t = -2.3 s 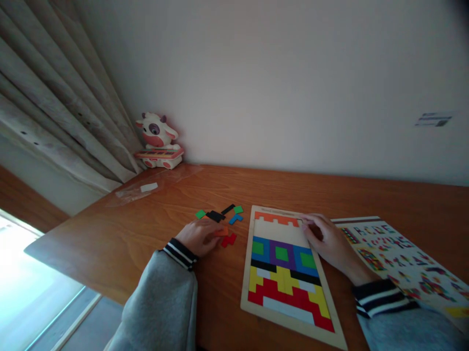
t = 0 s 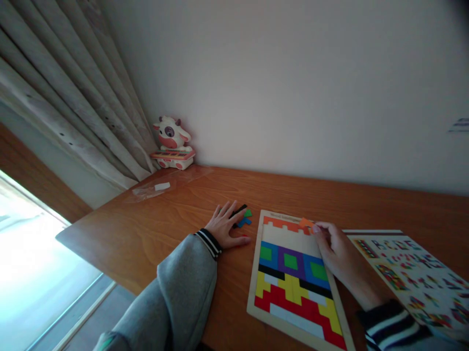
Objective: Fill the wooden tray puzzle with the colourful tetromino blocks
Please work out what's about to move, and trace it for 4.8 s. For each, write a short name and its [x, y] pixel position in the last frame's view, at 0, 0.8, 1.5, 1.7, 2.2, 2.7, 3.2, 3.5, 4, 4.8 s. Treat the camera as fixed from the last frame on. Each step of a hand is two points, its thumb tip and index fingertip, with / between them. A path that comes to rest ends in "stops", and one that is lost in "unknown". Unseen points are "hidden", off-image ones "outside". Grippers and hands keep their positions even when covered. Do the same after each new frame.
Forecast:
orange T-shaped block: [306, 224] [302, 234] [303, 236] [286, 236] [276, 243] [269, 247] [264, 247] stops
red block: [240, 234] [240, 234] [240, 234] [240, 234] [240, 234] [240, 234] [240, 234] [230, 254] [232, 250] [241, 245]
black bar block: [240, 209] [238, 225] stops
left hand: [249, 242]/[246, 210] [235, 243]/[238, 225] [229, 236]/[235, 232] [230, 237]/[236, 234] [230, 238]/[237, 236] [231, 238]/[238, 235] [226, 246]/[228, 227] [235, 265]/[238, 249] [235, 259]/[239, 246] [240, 256]/[245, 244]
right hand: [315, 228]/[313, 227] [310, 236]/[306, 238] [308, 239]/[302, 233] [300, 245]/[291, 240] [286, 258]/[278, 250] [274, 265]/[264, 251] [296, 249]/[286, 239] [295, 250]/[285, 240] [297, 248]/[288, 240] [294, 244]/[288, 237]

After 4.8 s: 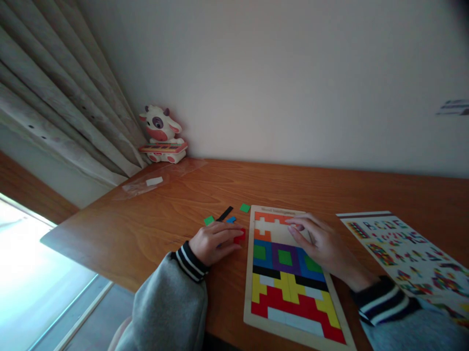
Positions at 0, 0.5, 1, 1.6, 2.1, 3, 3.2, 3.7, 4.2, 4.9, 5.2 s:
red block: [240, 236] [261, 215] [261, 223] stops
purple block: hidden hidden hidden hidden [215, 238] [215, 238] [215, 240] [217, 244] [218, 243] [219, 243] [226, 241]
left hand: [239, 247]/[244, 234] [251, 246]/[254, 234] [252, 253]/[255, 244] [253, 257]/[258, 244] [259, 268]/[263, 245] [223, 249]/[221, 224] [222, 250]/[221, 229] [217, 247]/[221, 242] [218, 246]/[222, 242] [220, 247]/[224, 239] [224, 243]/[233, 240]
right hand: [292, 231]/[285, 225] [264, 214]/[262, 211] [265, 220]/[262, 218] [272, 220]/[269, 220] [279, 227]/[272, 225] [286, 227]/[280, 223] [286, 227]/[280, 225] [288, 225]/[282, 223] [287, 226]/[282, 224] stops

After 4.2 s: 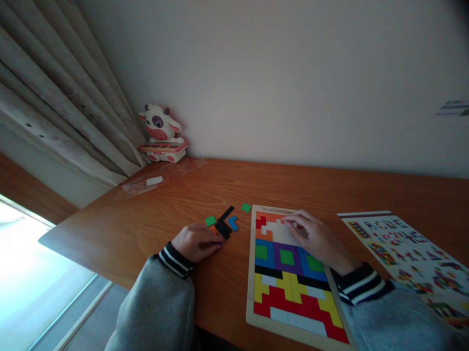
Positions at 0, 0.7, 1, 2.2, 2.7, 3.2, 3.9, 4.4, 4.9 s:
purple block: [219, 243] [220, 242] [227, 241] [264, 229] stops
blue block: [233, 222] [233, 222] [233, 222] [233, 222] [233, 222] [233, 222] [234, 226] [233, 236] [240, 233]
left hand: [220, 246]/[224, 242] [222, 247]/[225, 239] [226, 242]/[234, 240] [261, 262]/[264, 248] [262, 265]/[265, 248] [262, 265]/[265, 248] [237, 237]/[238, 219] [234, 239]/[242, 230] [237, 235]/[244, 230]
right hand: [289, 226]/[283, 223] [288, 226]/[282, 224] [285, 225]/[280, 223] [271, 226]/[265, 226] [292, 218]/[283, 207] [287, 228]/[276, 213] [296, 218]/[290, 206] stops

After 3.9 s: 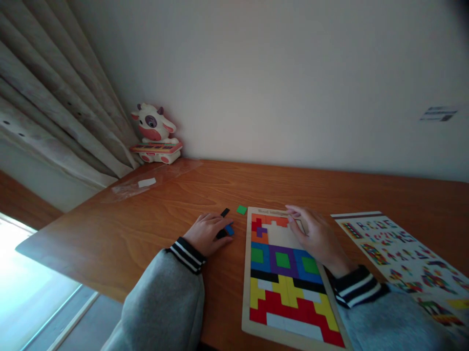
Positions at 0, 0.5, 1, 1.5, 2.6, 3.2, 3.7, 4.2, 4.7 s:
blue block: [229, 229] [229, 240] [235, 236] [262, 243] [266, 226] stops
left hand: [232, 240]/[233, 222] [229, 243]/[238, 233] [232, 238]/[240, 234] [245, 248]/[258, 246] [262, 267]/[267, 257] stops
right hand: [291, 220]/[286, 208] [293, 219]/[288, 209] [292, 219]/[288, 210] [270, 244]/[265, 237] [274, 228]/[267, 227] [280, 231]/[269, 225] [290, 223]/[281, 211] [288, 225]/[280, 215] [286, 224]/[282, 223]

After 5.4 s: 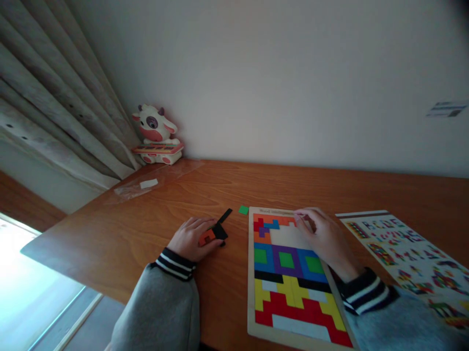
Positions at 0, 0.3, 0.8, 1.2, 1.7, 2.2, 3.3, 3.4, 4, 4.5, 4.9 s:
orange U-shaped block: [207, 237] [209, 238] [208, 237] [206, 236] [205, 234] [207, 234] [293, 213] [293, 212] [278, 235] [273, 236] [273, 237]
left hand: [220, 241]/[218, 221] [221, 243]/[220, 227] [226, 244]/[224, 231] [218, 241]/[217, 222] [207, 238]/[209, 227] [202, 240]/[208, 231] [263, 222]/[263, 219] [263, 223]/[264, 220] [267, 230]/[270, 227] [269, 235]/[274, 234] [268, 234]/[274, 233]
right hand: [298, 217]/[294, 215] [298, 216]/[295, 213] [301, 214]/[298, 212] [300, 215]/[297, 212] [305, 212]/[302, 209] [320, 206]/[319, 204] [304, 214]/[298, 207] [303, 214]/[297, 208] [280, 237]/[280, 240] [287, 230]/[281, 228] [284, 240]/[277, 240]

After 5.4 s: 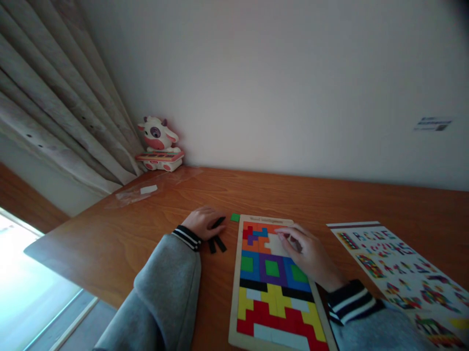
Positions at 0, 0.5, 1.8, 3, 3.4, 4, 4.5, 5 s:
black bar block: [218, 222] [220, 221] [294, 231] [300, 235] stops
black bar block: [220, 244] [220, 244] [220, 244] [220, 244] [229, 233] [233, 226] [233, 226] hidden
black bar block: [212, 246] [212, 246] [212, 246] [212, 246] [221, 233] [226, 228] [226, 228] hidden
green square block: [200, 227] [200, 227] [200, 227] [200, 227] [201, 225] [202, 223] [213, 220] [260, 227]
left hand: [225, 226]/[228, 218] [221, 223]/[229, 217] [256, 229]/[256, 225] [215, 245]/[217, 222] [228, 233]/[233, 222] [209, 226]/[212, 217] [216, 225]/[217, 214] [261, 234]/[259, 224]
right hand: [281, 237]/[275, 234] [302, 221]/[299, 218] [300, 242]/[290, 239] [306, 235]/[299, 231] [299, 241]/[293, 226] [303, 238]/[298, 224] [291, 248]/[276, 235] [278, 245]/[271, 237]

